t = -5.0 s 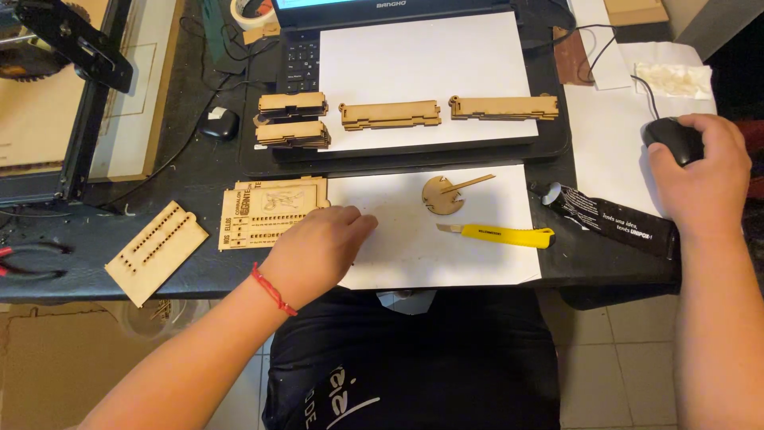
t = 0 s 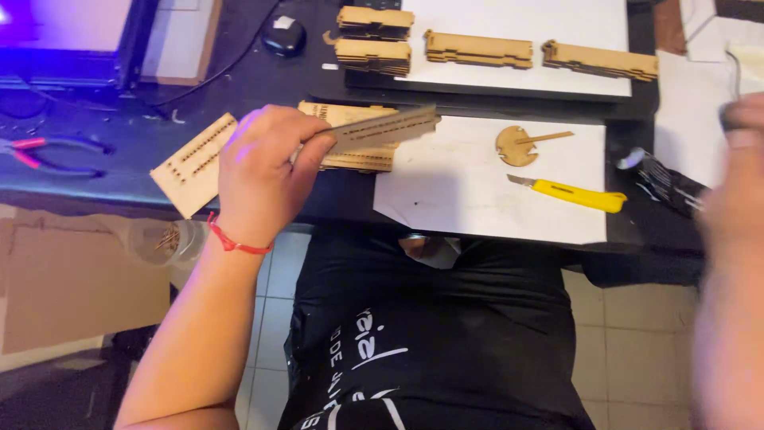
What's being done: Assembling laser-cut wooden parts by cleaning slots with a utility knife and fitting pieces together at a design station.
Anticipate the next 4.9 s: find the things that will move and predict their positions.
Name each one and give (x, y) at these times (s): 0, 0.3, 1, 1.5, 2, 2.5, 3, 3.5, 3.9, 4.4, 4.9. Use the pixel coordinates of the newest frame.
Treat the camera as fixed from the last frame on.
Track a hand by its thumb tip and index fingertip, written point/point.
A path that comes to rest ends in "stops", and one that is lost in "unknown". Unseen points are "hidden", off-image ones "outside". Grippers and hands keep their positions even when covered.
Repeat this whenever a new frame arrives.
engraved wooden panel with rows of holes: (370, 129) (422, 157) (427, 192) (422, 195) (421, 196) (419, 195) (420, 197) (418, 196) (419, 197) (416, 197) (383, 151)
yellow utility knife: (571, 193) (571, 193) (571, 193) (571, 193) (530, 190) (486, 186) (586, 195) (582, 192) (581, 192) (579, 200) (576, 212)
left hand: (327, 134)/(324, 132) (375, 142)/(374, 146) (394, 154)/(400, 132) (390, 157)/(396, 144) (385, 161)/(395, 152) (386, 166)/(399, 159) (388, 167)/(396, 162) (385, 167)/(395, 162) (387, 168)/(395, 165) (386, 169)/(396, 165) (328, 132)/(341, 125)
right hand: (739, 129)/(724, 120) (520, 206)/(515, 180) (493, 252)/(489, 230) (525, 200)/(524, 171) (528, 179)/(520, 173) (493, 190)/(496, 184) (478, 194)/(482, 192) (480, 194)/(480, 193) (484, 191)/(475, 185) (454, 174)/(444, 162) (509, 177)/(497, 166)

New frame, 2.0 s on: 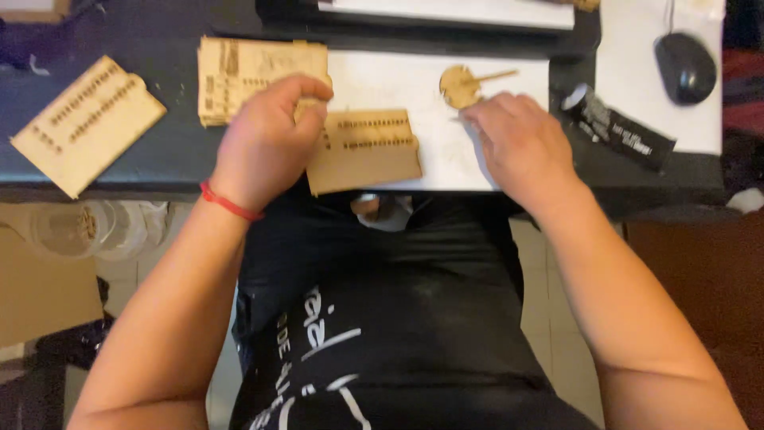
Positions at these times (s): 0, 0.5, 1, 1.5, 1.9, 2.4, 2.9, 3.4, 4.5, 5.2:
engraved wooden panel with rows of holes: (363, 149) (360, 147) (362, 150) (358, 150) (359, 151) (355, 151) (309, 97) (374, 116) (444, 157) (458, 186)
yellow utility knife: (479, 136) (433, 134) (535, 135) (532, 130) (531, 131) (531, 137) (530, 147) (528, 162) stops
left hand: (316, 110)/(329, 99) (318, 115)/(333, 107) (321, 116)/(330, 111) (318, 117)/(330, 111) (320, 118)/(330, 115) (319, 119)/(331, 114) (239, 74)/(254, 64) (308, 114)/(320, 67) (390, 179)/(365, 73) (306, 158)/(371, 84)
right hand: (476, 124)/(468, 117) (440, 137)/(444, 131) (425, 143)/(429, 141) (427, 143)/(427, 142) (431, 140)/(422, 134) (397, 121)/(386, 108) (456, 123)/(443, 111) (436, 143)/(432, 127) (513, 157)/(470, 121) (495, 179)/(497, 168)

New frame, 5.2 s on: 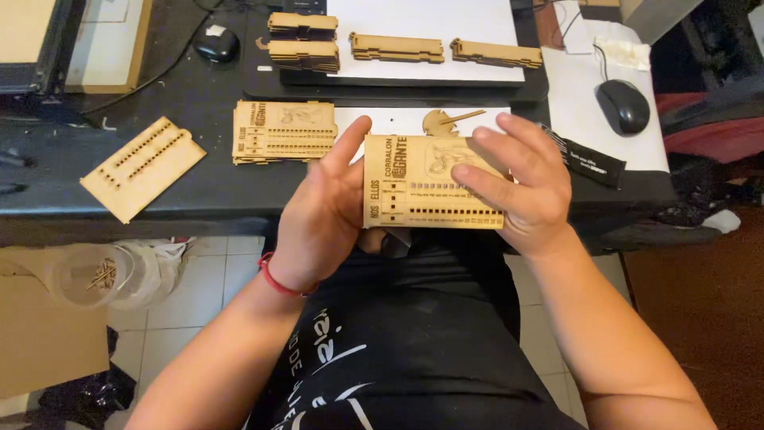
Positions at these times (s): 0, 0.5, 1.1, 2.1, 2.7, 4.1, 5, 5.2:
engraved wooden panel with rows of holes: (432, 182) (295, 120) (281, 120) stops
engraved wooden panel with rows of holes: (143, 168) (143, 168) (143, 168) (143, 168) (143, 168) (143, 168) (200, 176) (282, 185)
left hand: (321, 161)/(366, 117) (249, 129)/(229, 85) (279, 164)/(257, 124) (357, 168)/(364, 171) (371, 185)/(358, 182) outside (112, 175)/(135, 185) (212, 177)/(223, 188)
right hand: (461, 178)/(460, 169) (471, 179)/(464, 157) (445, 195)/(438, 178) (424, 205)/(418, 193) (423, 205)/(417, 192) (439, 209)/(429, 194) (406, 227)/(394, 198) (348, 207)/(335, 167)

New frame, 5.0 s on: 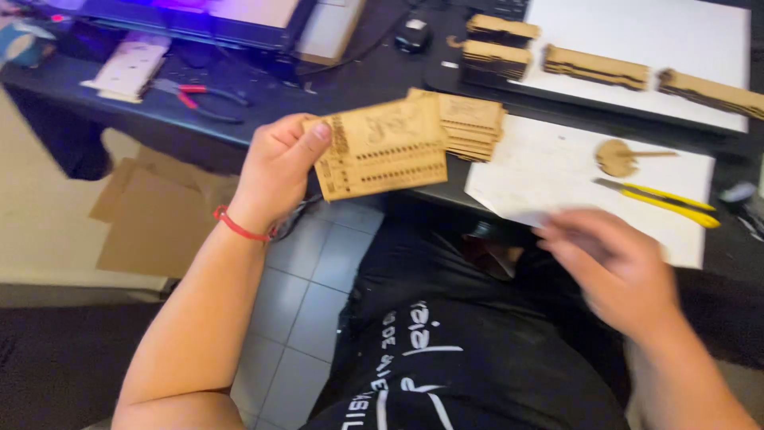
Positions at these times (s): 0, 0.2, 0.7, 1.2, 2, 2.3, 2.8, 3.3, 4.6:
engraved wooden panel with rows of holes: (380, 147) (448, 173) (502, 157) (477, 201) (454, 160) (451, 119) (456, 119) (456, 121) (443, 106)
left hand: (327, 129)/(335, 141) (401, 150)/(403, 162) (460, 188)/(453, 125) (467, 205)/(456, 157) (407, 160)/(405, 137) (413, 106)/(395, 89) (431, 104)/(417, 88) (445, 152)/(419, 87) unknown
right hand: (559, 249)/(554, 217) (513, 211)/(502, 170) (550, 187)/(544, 179) (518, 232)/(508, 236) (499, 202)/(502, 167) (504, 153)/(514, 125) (490, 135)/(505, 114) (497, 159)/(506, 110) unknown

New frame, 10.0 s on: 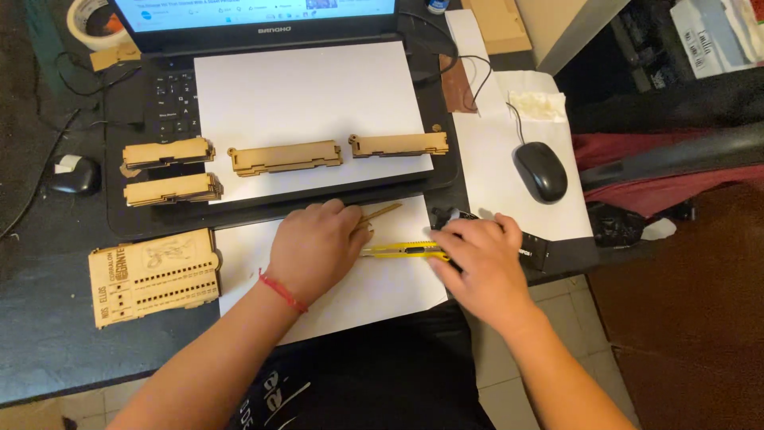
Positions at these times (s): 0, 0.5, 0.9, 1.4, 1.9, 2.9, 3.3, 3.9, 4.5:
yellow utility knife: (406, 251) (414, 274) (485, 174) (483, 186) (483, 186) (483, 186) (483, 186) (483, 186) hidden
notched wooden disc with stick: (365, 221) (371, 226) (356, 227) (352, 226) (352, 223) (348, 240) (319, 262) (204, 374) (163, 429)
left hand: (365, 231)/(354, 221) (366, 234)/(360, 224) (350, 247)/(342, 234) (349, 247)/(334, 219) (347, 248)/(335, 215) (345, 251)/(342, 223) (310, 279)/(310, 249) (209, 382)/(190, 377) outside
right hand: (432, 260)/(431, 237) (442, 282)/(438, 271) (496, 196)/(500, 187) (381, 225)/(377, 219) (381, 221)/(384, 217) (382, 239)/(379, 233) (340, 273)/(337, 271) (236, 368)/(222, 341) outside/(140, 399)

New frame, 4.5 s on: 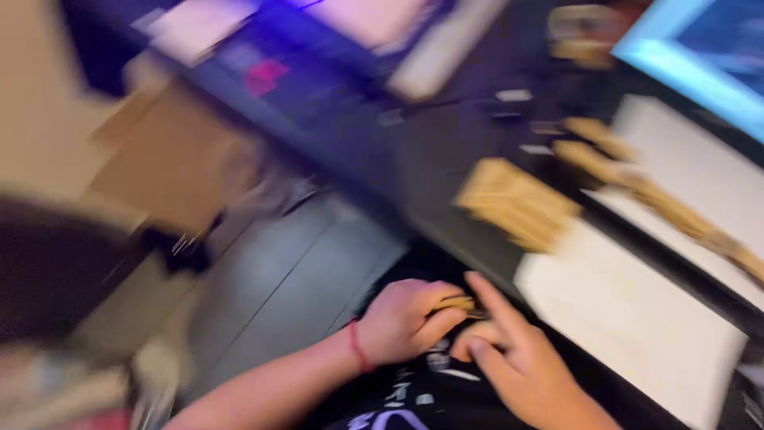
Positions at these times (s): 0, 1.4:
notched wooden disc with stick: (455, 305) (249, 209)
left hand: (464, 316)/(464, 308) (238, 208)/(240, 210)
right hand: (470, 342)/(474, 274) (288, 192)/(276, 199)

